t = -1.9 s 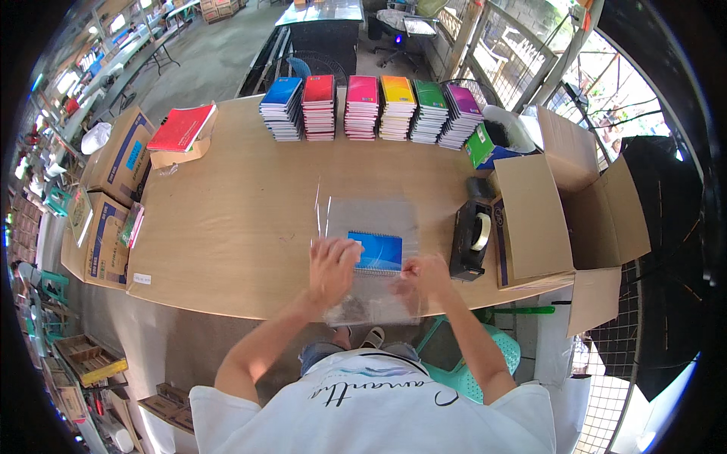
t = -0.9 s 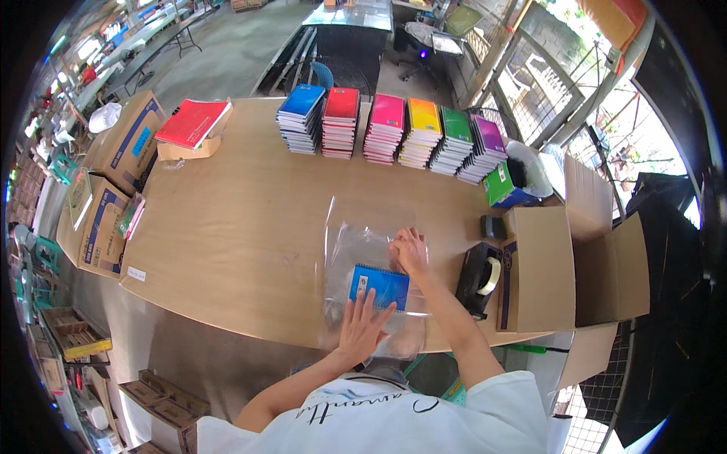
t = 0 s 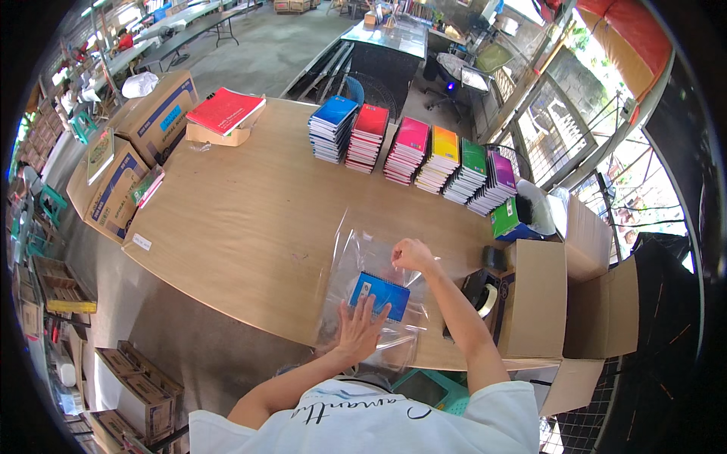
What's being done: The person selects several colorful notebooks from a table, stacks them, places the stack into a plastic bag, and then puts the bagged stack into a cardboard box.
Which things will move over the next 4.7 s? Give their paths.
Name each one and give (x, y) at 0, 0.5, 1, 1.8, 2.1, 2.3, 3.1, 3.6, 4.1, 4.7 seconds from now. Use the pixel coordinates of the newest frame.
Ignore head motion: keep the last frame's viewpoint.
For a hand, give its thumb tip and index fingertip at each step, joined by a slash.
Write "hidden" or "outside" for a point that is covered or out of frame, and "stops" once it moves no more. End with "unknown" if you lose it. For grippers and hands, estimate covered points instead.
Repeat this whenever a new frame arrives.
stack of spiral notebooks with blue cover: (379, 297) (372, 292) (376, 288) (383, 293) (386, 294) (386, 295) (383, 294) (387, 294) (386, 296) (391, 310)
clear plastic wrapping sheet: (381, 279) (377, 294) (377, 292) (381, 293) (384, 295) (385, 296) (383, 295) (384, 295) (386, 296) (387, 313)
left hand: (378, 336)/(390, 305) (377, 324)/(390, 304) (377, 317)/(375, 291) (328, 263)/(330, 244) (370, 313)/(379, 297) (371, 314)/(379, 299) (366, 310)/(374, 297) (373, 313)/(381, 296) (371, 329)/(369, 319) (360, 326)/(353, 293)
right hand: (394, 265)/(396, 262) (387, 293)/(381, 290) (380, 296)/(377, 295) (374, 318)/(382, 293) (375, 320)/(382, 299) (411, 321)/(412, 303) (441, 348)/(437, 348) (390, 310)/(409, 317) (383, 285)/(407, 262) (412, 329)/(431, 304)

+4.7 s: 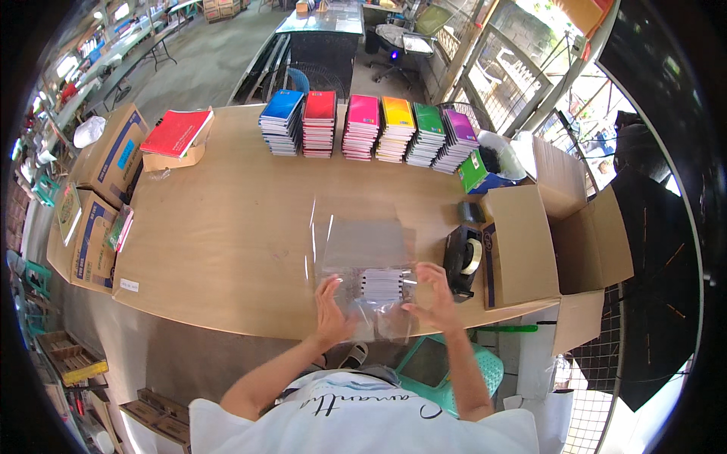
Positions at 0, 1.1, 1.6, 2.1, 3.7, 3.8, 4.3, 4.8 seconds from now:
clear plastic wrapping sheet: (378, 289) (379, 288) (380, 279) (385, 289) stops
left hand: (356, 309)/(341, 278) (376, 303)/(373, 286) (381, 286)/(378, 271) (380, 290)/(381, 286) (373, 296)/(378, 260) (369, 289)/(392, 272) (386, 309)/(378, 261) (371, 307)/(378, 286)
right hand: (407, 299)/(419, 271) (379, 284)/(397, 237) (388, 286)/(386, 279) (471, 285)/(470, 289) (399, 309)/(417, 278) (418, 300)/(413, 287) (383, 308)/(400, 270) (415, 296)/(413, 291)

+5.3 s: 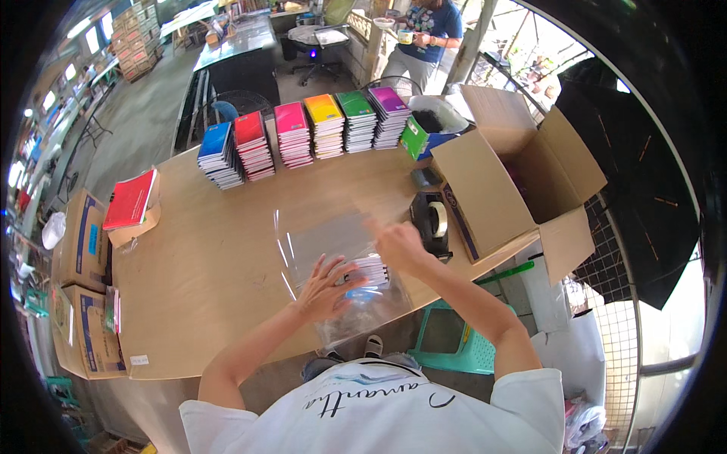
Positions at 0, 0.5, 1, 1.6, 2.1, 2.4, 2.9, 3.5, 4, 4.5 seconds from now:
stack of spiral notebooks with blue cover: (366, 277) (360, 277) (364, 275) (365, 273) (369, 278) (373, 272) (370, 273) (371, 276) (530, 204) (531, 209)
clear plastic wrapping sheet: (366, 279) (360, 277) (364, 275) (367, 271) (370, 275) (375, 270) (372, 271) (371, 276) (531, 200) (531, 209)
left hand: (349, 302)/(363, 283) (348, 305)/(371, 282) (363, 289)/(360, 266) (366, 278)/(360, 273) (368, 279)/(368, 270) (370, 275)/(369, 270) (368, 278)/(366, 276) (371, 290)/(355, 254) (345, 302)/(328, 262) (320, 301)/(311, 283)
right hand: (378, 248)/(372, 232) (380, 271)/(377, 270) (366, 273)/(377, 223) (370, 245)/(368, 238) (373, 284)/(373, 279) (445, 243)/(449, 247) (410, 269)/(405, 274) (400, 281)/(380, 293) (528, 241)/(566, 201) (537, 209)/(542, 202)

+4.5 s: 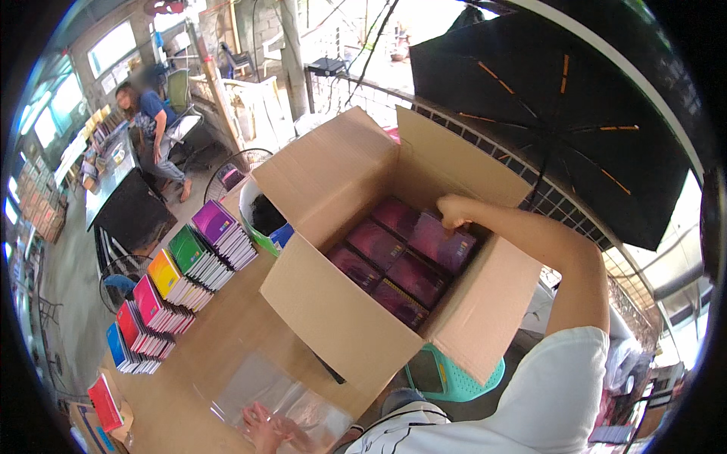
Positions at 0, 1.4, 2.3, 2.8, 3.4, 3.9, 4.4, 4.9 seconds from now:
blue spiral notebook: (116, 345) (117, 345) (135, 378) (166, 373) hidden hidden hidden hidden
red spiral notebook: (128, 323) (128, 323) (132, 332) (141, 366) (168, 366) (201, 367) (213, 368) hidden
pink spiral notebook: (147, 299) (147, 299) (147, 299) (147, 299) (146, 293) (183, 360) (194, 356) (186, 356)
left hand: (283, 429)/(267, 416) (120, 353)/(113, 342) (125, 383)/(129, 374) (140, 375)/(142, 359) (163, 365)/(162, 358) (179, 362)/(184, 355) (189, 359)/(193, 353) (181, 355)/(184, 349)
right hand: (448, 241)/(452, 223) (181, 388)/(177, 377) (131, 331)/(131, 336) (137, 349)/(136, 331) (147, 293)/(151, 279) (175, 252)/(181, 247) (172, 263)/(177, 253) (173, 270)/(176, 244)

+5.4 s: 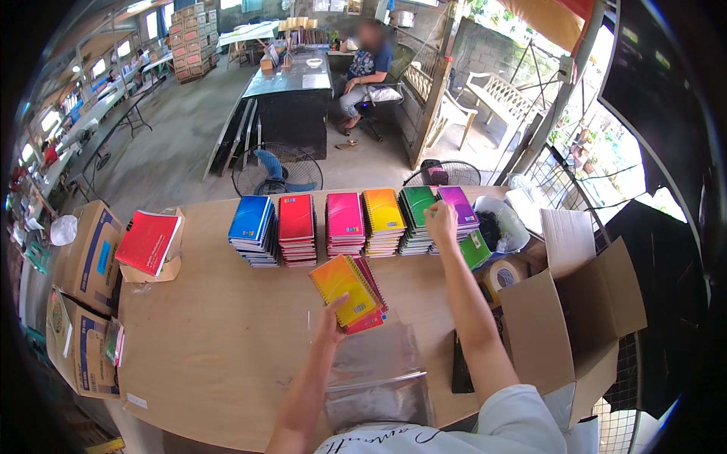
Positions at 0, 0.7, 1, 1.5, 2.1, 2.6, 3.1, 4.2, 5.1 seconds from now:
blue spiral notebook: hidden hidden hidden hidden hidden (412, 406) (385, 406) (379, 386) (373, 389)
yellow spiral notebook: (344, 289) (352, 286) (371, 281) (369, 273) hidden hidden hidden hidden hidden
green spiral notebook: (419, 205) (416, 208) (372, 318) (383, 308) hidden hidden hidden hidden hidden
purple spiral notebook: (459, 204) (459, 204) (459, 204) (471, 205) (388, 374) (384, 390) (381, 382) hidden hidden
left hand: (346, 296)/(348, 288) (353, 287)/(352, 283) (368, 310)/(373, 309) (382, 304)/(379, 293) (384, 387)/(383, 347) (398, 427)/(393, 387) (380, 412)/(356, 374) (345, 408)/(321, 367) (361, 422)/(360, 414)
right hand: (425, 211)/(433, 208) (430, 234)/(423, 221) (397, 294)/(387, 294) (483, 205)/(494, 204) (423, 334)/(414, 325) (412, 419)/(408, 376) (386, 411)/(400, 363) (357, 392)/(363, 364) (387, 424)/(390, 416)

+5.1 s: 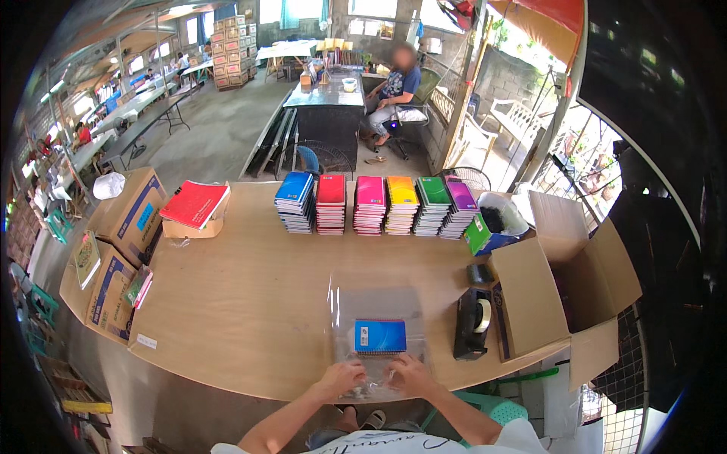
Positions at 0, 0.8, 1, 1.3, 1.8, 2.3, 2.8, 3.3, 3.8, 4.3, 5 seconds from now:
clear plastic wrapping sheet: (378, 344) (378, 340) (380, 338) (380, 340) (377, 334) (378, 328) (376, 331) (376, 336) (378, 331) (381, 334) (382, 339)
left hand: (363, 379)/(365, 371) (390, 377)/(394, 357) (400, 372)/(399, 343) (399, 373)/(399, 345) (392, 376)/(396, 349) (393, 372)/(392, 344) (390, 367)/(391, 339) (385, 358)/(389, 337) (390, 353)/(377, 330) (370, 356)/(375, 338) (372, 356)/(376, 340)
right hand: (389, 379)/(393, 371) (410, 330)/(413, 329) (408, 324)/(413, 323) (378, 312)/(393, 320) (393, 308)/(395, 305) (388, 307)/(390, 302) (381, 316)/(379, 310) (379, 331)/(377, 328) (381, 338)/(380, 336) (376, 360)/(377, 337) (483, 338)/(481, 345)

